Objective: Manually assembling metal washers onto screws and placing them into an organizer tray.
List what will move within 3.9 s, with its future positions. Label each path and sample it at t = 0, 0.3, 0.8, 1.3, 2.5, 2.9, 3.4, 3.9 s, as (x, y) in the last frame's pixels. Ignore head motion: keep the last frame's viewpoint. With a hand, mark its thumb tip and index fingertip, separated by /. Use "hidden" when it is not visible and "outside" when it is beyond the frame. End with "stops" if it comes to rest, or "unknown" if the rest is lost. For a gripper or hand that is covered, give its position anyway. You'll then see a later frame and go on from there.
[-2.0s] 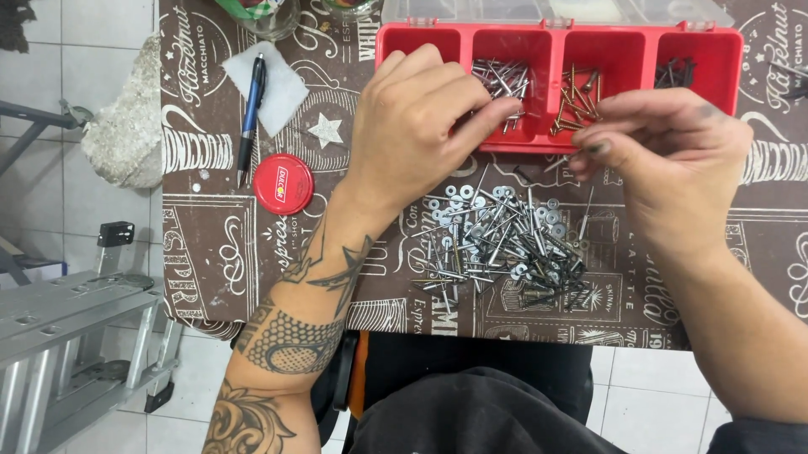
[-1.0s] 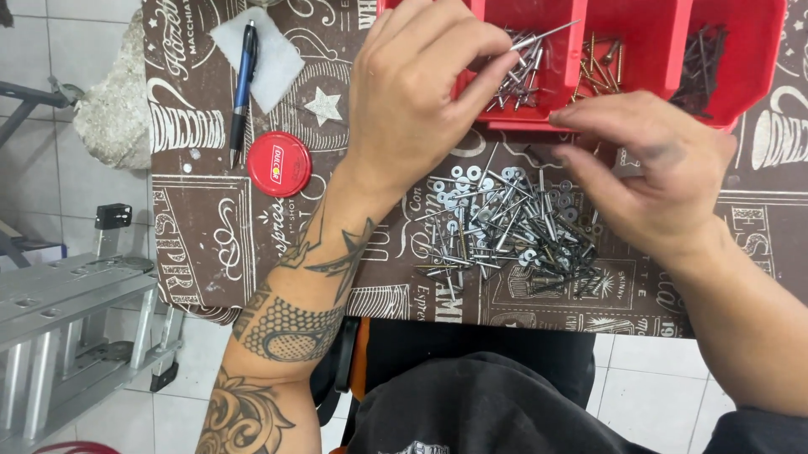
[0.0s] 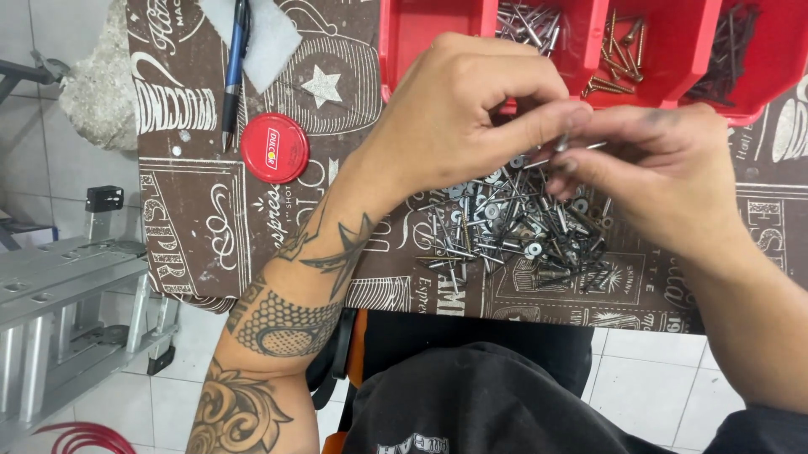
silver blind rivet: (562, 143) (566, 133) (572, 104) hidden hidden hidden hidden hidden
left hand: (587, 113)/(560, 123) (571, 128)/(574, 116) (560, 74)/(545, 84) (564, 70)/(575, 49) (541, 41)/(530, 37) (561, 61)/(551, 62) (595, 151)/(602, 132) (578, 95)/(587, 76)
right hand: (556, 161)/(555, 134) (566, 151)/(558, 132) (603, 105)/(592, 96) (617, 94)/(641, 80) (567, 195)/(554, 173) (573, 200)/(563, 172) (572, 156)/(599, 134) (586, 135)/(601, 103)

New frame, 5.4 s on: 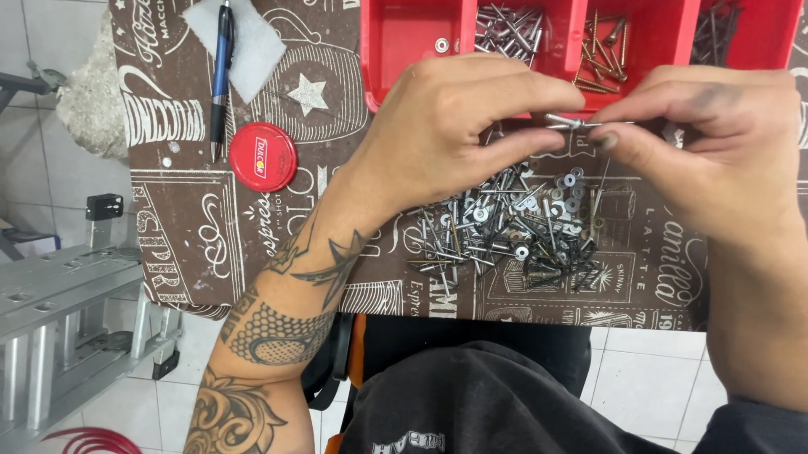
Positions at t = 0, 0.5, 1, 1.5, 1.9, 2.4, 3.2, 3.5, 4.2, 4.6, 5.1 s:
silver blind rivet: (568, 122) (552, 50) hidden hidden hidden hidden hidden hidden hidden hidden hidden
silver blind rivet: (571, 127) (583, 90) (576, 112) (554, 40) hidden hidden hidden hidden hidden hidden hidden
left hand: (569, 138)/(578, 103) (538, 62)/(528, 60) (557, 94)/(567, 72) (533, 54)/(509, 48) (540, 65)/(503, 56) (546, 91)/(522, 95) (547, 93)/(530, 98) (557, 116)/(542, 121) (556, 111)/(561, 102) outside/(439, 23) (530, 67)/(481, 115)
right hand: (590, 129)/(600, 119) (603, 110)/(612, 111) (599, 113)/(607, 122) (586, 134)/(600, 97) (552, 168)/(549, 139) (531, 200)/(546, 202) (508, 216)/(522, 206) (521, 194)/(532, 189) (609, 89)/(620, 79) (554, 155)/(561, 129) (520, 199)/(512, 160)

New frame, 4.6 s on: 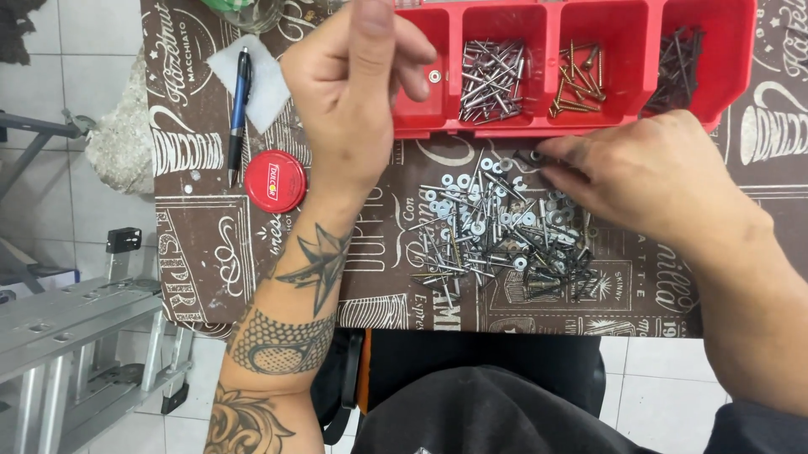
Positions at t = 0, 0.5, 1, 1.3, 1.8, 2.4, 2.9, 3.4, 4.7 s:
silver blind rivet: hidden hidden (546, 137) (549, 119) hidden hidden hidden hidden hidden
left hand: (373, 11)/(429, 56) (508, 88)/(471, 133) (534, 135)/(504, 133) (526, 116)/(521, 113) (502, 82)/(488, 86) (533, 131)/(517, 128) (530, 135)/(538, 121) (529, 116)/(523, 103) (544, 149)/(526, 137)
right hand: (548, 170)/(553, 146) (518, 212)/(508, 177) (548, 142)/(562, 128) (569, 120)/(581, 115) (517, 180)/(507, 151) (506, 176)/(505, 155) (544, 140)/(555, 100) (550, 136)/(574, 116) (526, 161)/(536, 141)

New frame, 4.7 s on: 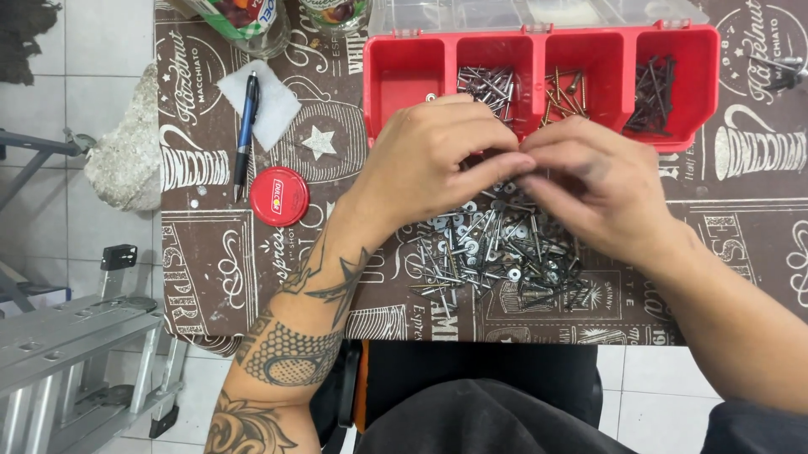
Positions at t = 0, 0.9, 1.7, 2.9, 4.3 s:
left hand: (531, 168)/(515, 157) (522, 153)/(520, 148) (490, 107)/(488, 100) (515, 146)/(514, 140) (435, 71)/(433, 68)
right hand: (516, 179)/(524, 160) (539, 149)/(549, 146) (478, 249)/(479, 242) (515, 186)/(517, 177) (526, 178)/(526, 161)

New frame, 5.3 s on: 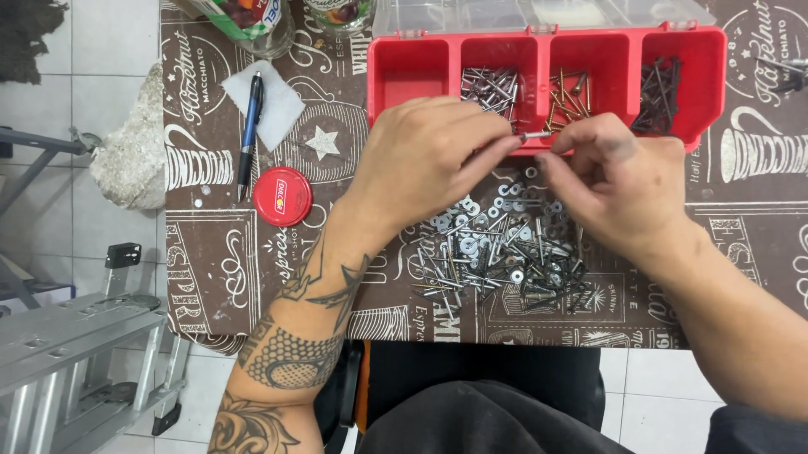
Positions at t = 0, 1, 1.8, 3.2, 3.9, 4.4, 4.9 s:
silver blind rivet: hidden (464, 237) (529, 118) hidden hidden hidden hidden
left hand: (515, 143)/(505, 144) (511, 112)/(506, 74) (516, 122)/(506, 117) (516, 124)/(516, 111) (514, 150)/(507, 153) (479, 84)/(471, 91) (499, 105)/(486, 108)
right hand: (540, 155)/(566, 142) (478, 243)/(483, 230) (539, 171)/(556, 147) (503, 243)/(528, 245) (570, 142)/(578, 146) (529, 203)/(532, 192) (519, 241)/(499, 220)

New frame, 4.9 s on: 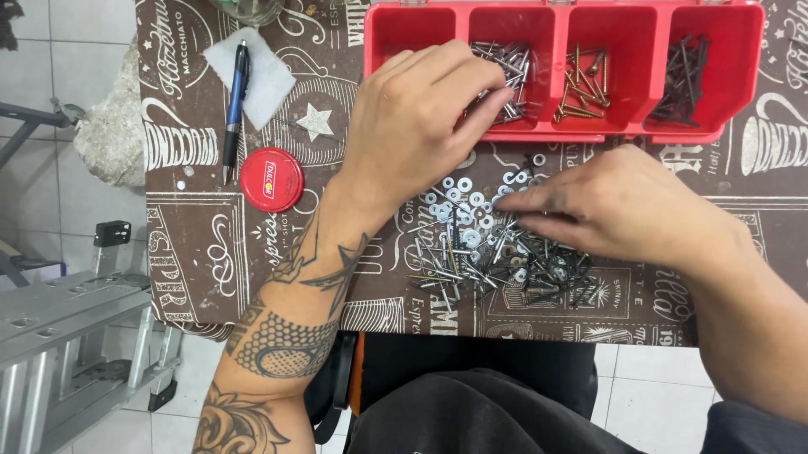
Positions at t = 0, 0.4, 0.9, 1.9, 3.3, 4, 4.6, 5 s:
silver blind rivet: hidden hidden (538, 153) (546, 103) hidden hidden hidden hidden
left hand: (509, 85)/(494, 89) (523, 112)/(511, 110) (528, 159)/(514, 167) (526, 113)/(519, 116) (523, 107)/(520, 107) (519, 117)/(517, 119) (493, 63)/(482, 70) (524, 113)/(512, 118)
right hand: (522, 233)/(502, 211) (524, 223)/(523, 218) (558, 153)/(555, 150) (578, 126)/(599, 102) (557, 233)/(553, 220) (564, 137)/(591, 80) (466, 252)/(448, 214) (482, 207)/(484, 203)

